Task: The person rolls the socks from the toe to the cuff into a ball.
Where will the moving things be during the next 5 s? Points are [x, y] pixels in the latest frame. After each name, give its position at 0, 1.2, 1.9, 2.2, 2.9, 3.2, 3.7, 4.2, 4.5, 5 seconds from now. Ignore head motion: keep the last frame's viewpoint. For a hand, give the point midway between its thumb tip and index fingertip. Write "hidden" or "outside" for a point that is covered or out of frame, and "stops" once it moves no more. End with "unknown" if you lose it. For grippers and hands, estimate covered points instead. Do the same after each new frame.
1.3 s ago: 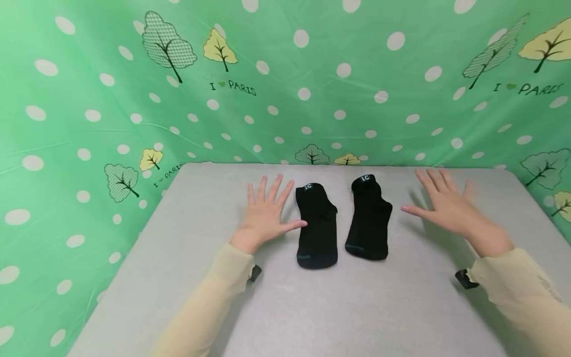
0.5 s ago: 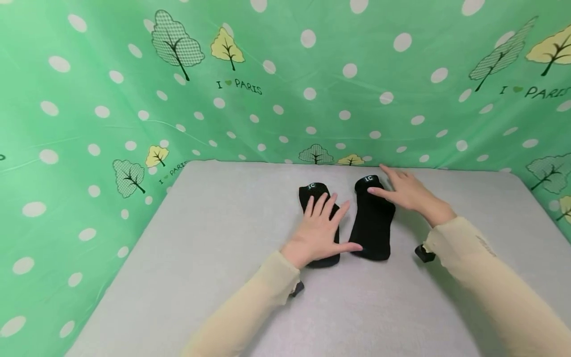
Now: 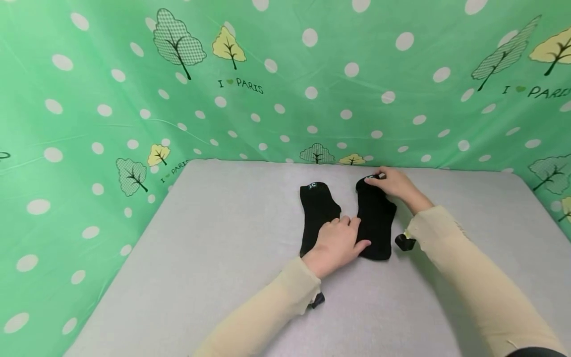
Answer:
black ankle sock: [376, 217] [334, 214] [322, 220] stops
left hand: [361, 233] [314, 239] [300, 189] [304, 190] [296, 186] [299, 182] [301, 183] [306, 258] [302, 266] [303, 262]
right hand: [368, 177] [335, 170] [322, 181] [321, 181] [323, 181] [323, 175] [327, 172] [324, 252] [330, 262] [330, 261]

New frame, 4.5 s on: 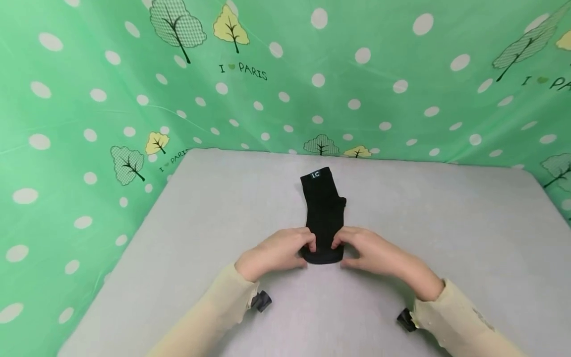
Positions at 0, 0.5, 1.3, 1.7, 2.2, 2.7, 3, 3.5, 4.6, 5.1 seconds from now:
left hand: [305, 262] [306, 258] [311, 244] [310, 244] [308, 242] [306, 246] [308, 250] [308, 246] [305, 232] [307, 236]
right hand: [333, 258] [334, 258] [330, 249] [334, 245] [335, 243] [336, 247] [337, 251] [338, 249] [340, 231] [338, 237]

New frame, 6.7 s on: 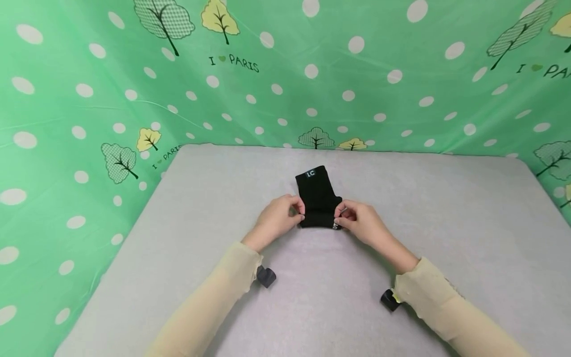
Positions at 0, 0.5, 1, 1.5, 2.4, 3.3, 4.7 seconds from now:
right hand: [335, 220] [331, 225] [332, 219] [332, 214] [332, 214] [325, 215] [322, 207]

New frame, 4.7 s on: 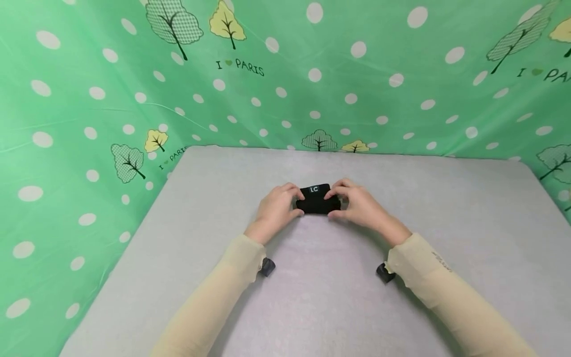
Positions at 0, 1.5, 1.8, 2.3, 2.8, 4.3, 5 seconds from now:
black ankle sock: [318, 199] [332, 204] [335, 207] [337, 207] [343, 213] [336, 207] [329, 197]
black ankle sock: hidden [332, 204] [335, 207] [337, 207] [343, 213] [336, 207] [329, 197]
left hand: [301, 207] [328, 206] [330, 205] [333, 206] [340, 209] [333, 207] [308, 194]
right hand: [324, 207] [341, 201] [348, 209] [345, 209] [346, 211] [347, 201] [350, 195]

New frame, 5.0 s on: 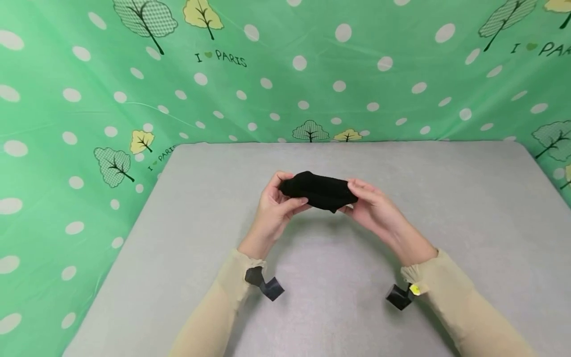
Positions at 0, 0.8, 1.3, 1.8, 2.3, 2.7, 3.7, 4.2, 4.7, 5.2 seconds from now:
black ankle sock: [319, 191] [319, 185] [319, 188] [318, 195] [323, 194] [319, 188] [322, 186] [318, 189] [329, 189] [338, 197]
black ankle sock: [319, 191] [319, 185] [319, 188] [318, 195] [323, 194] [319, 188] [322, 186] [318, 189] [329, 189] [338, 197]
left hand: [298, 190] [310, 182] [313, 183] [314, 186] [316, 187] [315, 187] [316, 188] [310, 187] [319, 190] [319, 196]
right hand: [341, 189] [322, 189] [329, 184] [333, 190] [338, 187] [333, 197] [334, 204] [326, 212] [332, 190] [335, 194]

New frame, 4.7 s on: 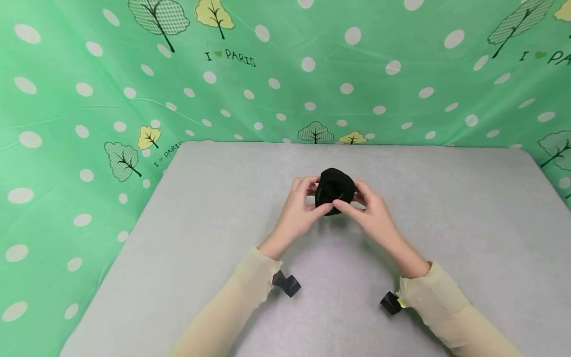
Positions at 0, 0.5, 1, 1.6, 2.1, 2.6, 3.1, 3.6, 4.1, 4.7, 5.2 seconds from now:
black ankle sock: [335, 190] [343, 198] [344, 199] [331, 209] [327, 203] [334, 204] [324, 200] [334, 201] [332, 203] [336, 204] [340, 195]
black ankle sock: [335, 190] [343, 198] [344, 199] [331, 209] [327, 203] [334, 204] [324, 200] [334, 201] [332, 203] [336, 204] [340, 195]
left hand: [324, 190] [325, 196] [326, 208] [323, 204] [317, 198] [326, 202] [316, 198] [324, 201] [321, 191] [327, 190] [332, 195]
right hand: [337, 191] [340, 195] [341, 196] [335, 199] [346, 208] [346, 205] [344, 209] [341, 196] [339, 198] [337, 203] [342, 195]

